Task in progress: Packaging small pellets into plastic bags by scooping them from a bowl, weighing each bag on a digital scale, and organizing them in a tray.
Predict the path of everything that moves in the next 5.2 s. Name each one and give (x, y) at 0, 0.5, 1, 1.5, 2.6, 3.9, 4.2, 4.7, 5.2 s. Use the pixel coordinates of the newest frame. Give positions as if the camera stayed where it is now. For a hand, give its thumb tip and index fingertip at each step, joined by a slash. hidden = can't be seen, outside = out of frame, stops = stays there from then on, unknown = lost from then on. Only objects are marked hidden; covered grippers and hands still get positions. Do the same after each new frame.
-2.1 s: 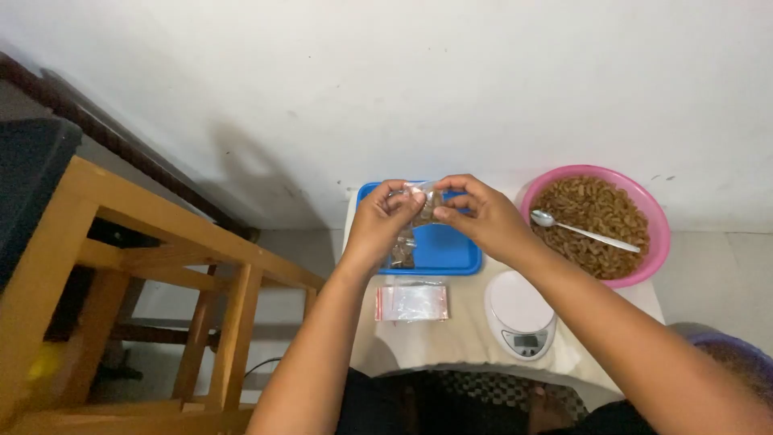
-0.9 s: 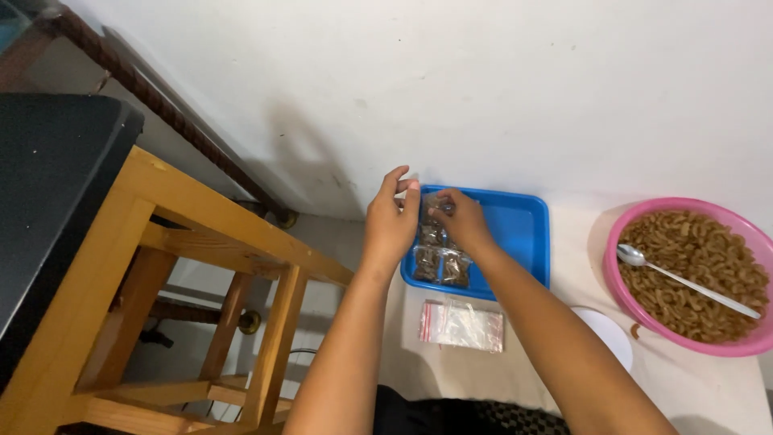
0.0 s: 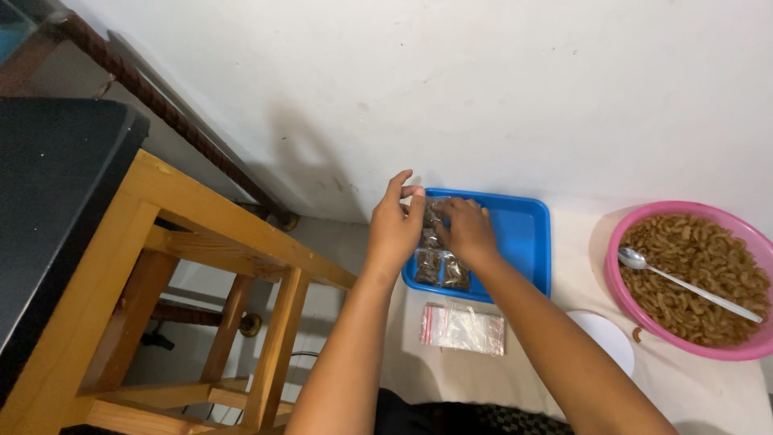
filled clear bag of pellets: (452, 211) (468, 216) stops
small clear zip bag: hidden hidden hidden hidden (611, 319) (628, 350) (628, 334) (635, 329) (629, 342)
left hand: (419, 193)/(409, 175) (463, 247)/(458, 233) (456, 338)/(459, 297) (458, 327)/(471, 301) (595, 337)/(589, 289) (639, 397)/(639, 316) (608, 375)/(604, 299) (601, 330)/(589, 287) (638, 385)/(633, 314)
right hand: (436, 226)/(434, 211) (543, 245)/(536, 220) (703, 319)/(702, 276) (688, 322)/(680, 280) (630, 330)/(662, 267) (644, 364)/(638, 339) (673, 364)/(663, 330) (680, 359)/(673, 352) (633, 375)/(625, 356)

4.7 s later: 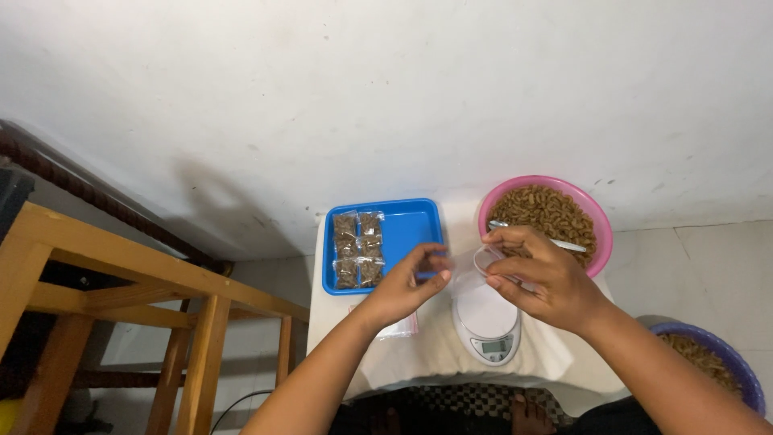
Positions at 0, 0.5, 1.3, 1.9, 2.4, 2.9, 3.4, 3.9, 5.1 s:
small clear zip bag: (469, 268) (461, 277) (451, 281) (453, 278) (456, 279) (447, 267) (443, 262) (444, 259) (434, 252)
long metal spoon: (551, 242) (551, 242) (551, 242) (551, 242) (551, 242) (551, 242) (538, 230) (535, 216) (559, 221)
left hand: (449, 277)/(444, 250) (472, 308)/(462, 257) (474, 299)/(472, 260) (474, 294)/(469, 252) (477, 302)/(475, 259) (462, 285)/(452, 247) (459, 281)/(446, 243) (460, 278)/(443, 232) (444, 265)/(433, 233)
right hand: (490, 279)/(487, 275) (465, 300)/(462, 289) (463, 296)/(459, 285) (463, 292)/(459, 285) (465, 288)/(468, 287) (551, 232)/(559, 213) (568, 242)/(573, 238) (557, 206)/(545, 208) (590, 212)/(573, 216)

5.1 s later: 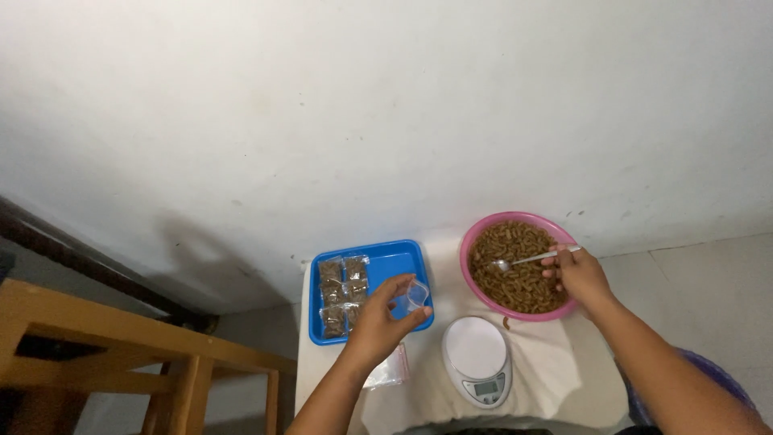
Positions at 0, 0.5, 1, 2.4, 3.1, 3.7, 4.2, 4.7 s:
small clear zip bag: (417, 296) (441, 301) (443, 301) (430, 298) stops
long metal spoon: (534, 257) (534, 252) (497, 258) (524, 257) (521, 255) (487, 264) (516, 243) (519, 255)
left hand: (427, 309)/(415, 277) (454, 318)/(439, 285) (452, 317)/(439, 287) (444, 313)/(429, 284) stops
right hand: (563, 245)/(548, 250) (564, 243)/(552, 247) (534, 244)/(516, 249) (553, 251)/(539, 252) (554, 246)/(540, 250) (522, 249)/(506, 254) (549, 235)/(534, 237) (547, 248)/(533, 249)

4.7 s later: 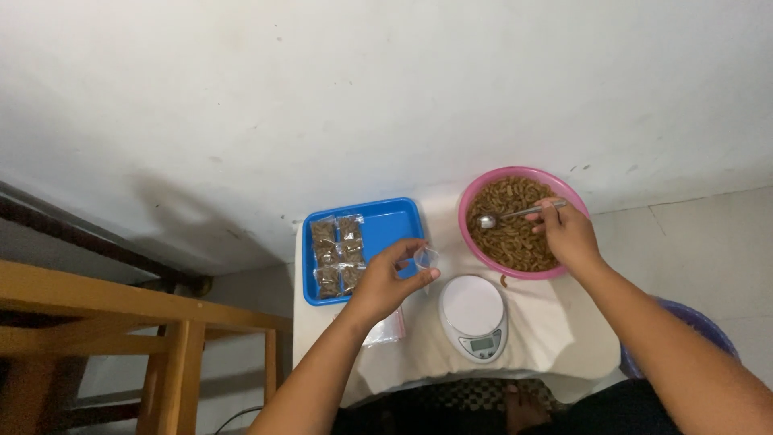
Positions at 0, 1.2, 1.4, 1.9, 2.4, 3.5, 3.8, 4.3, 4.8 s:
long metal spoon: (522, 213) (521, 216) (526, 207) (485, 229) (525, 207) (527, 212) (525, 205) (472, 244) (520, 203)
right hand: (549, 205)/(535, 206) (551, 208)/(536, 211) (559, 197)/(542, 201) (513, 215)/(499, 219) (553, 199)/(540, 202) (558, 205)/(542, 208) (560, 194)/(541, 198) (494, 236)/(486, 233) (555, 191)/(537, 194)

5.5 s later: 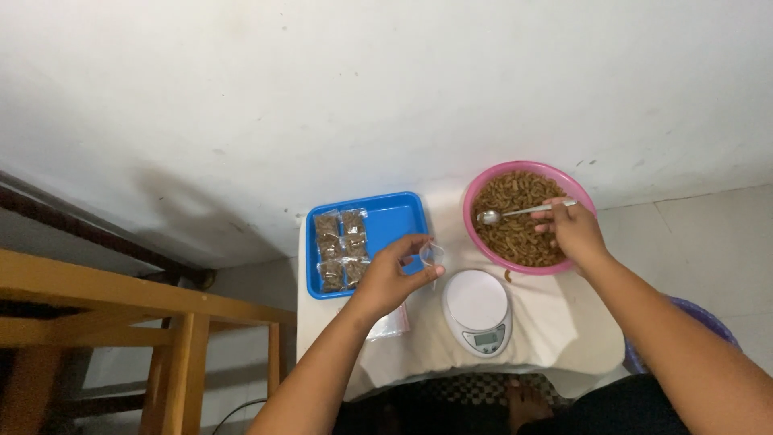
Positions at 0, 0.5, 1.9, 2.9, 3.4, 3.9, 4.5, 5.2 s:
long metal spoon: (527, 210) (530, 210) (522, 210) (487, 225) (529, 201) (524, 206) (532, 200) (482, 232)
right hand: (556, 204)/(541, 206) (558, 201)/(542, 203) (552, 205)/(536, 205) (519, 208)/(503, 215) (556, 191)/(546, 194) (550, 201)/(537, 202) (567, 193)/(550, 194) (510, 217)/(497, 221)

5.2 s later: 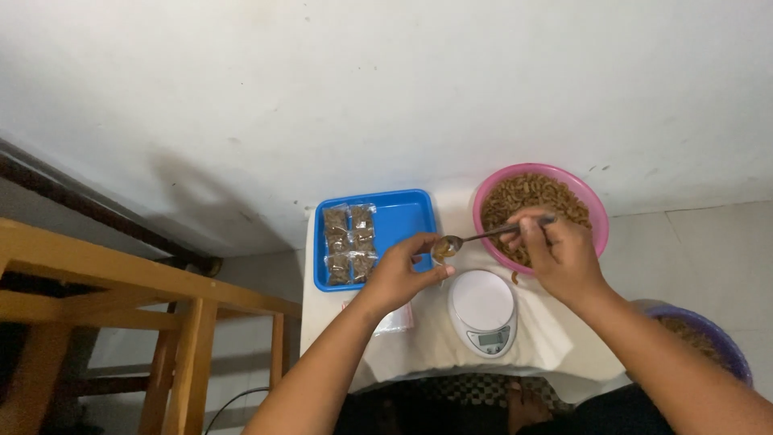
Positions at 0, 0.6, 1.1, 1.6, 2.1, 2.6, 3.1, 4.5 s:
long metal spoon: (495, 232) (547, 204) (535, 214) (534, 212) (535, 217) (548, 204) (506, 224) (541, 215)
right hand: (524, 218)/(511, 221) (573, 197)/(563, 199) (564, 212)/(550, 209) (561, 204)/(549, 207) (565, 213)/(550, 213) (582, 196)/(564, 199) (534, 209)/(520, 212) (571, 210)/(556, 212)

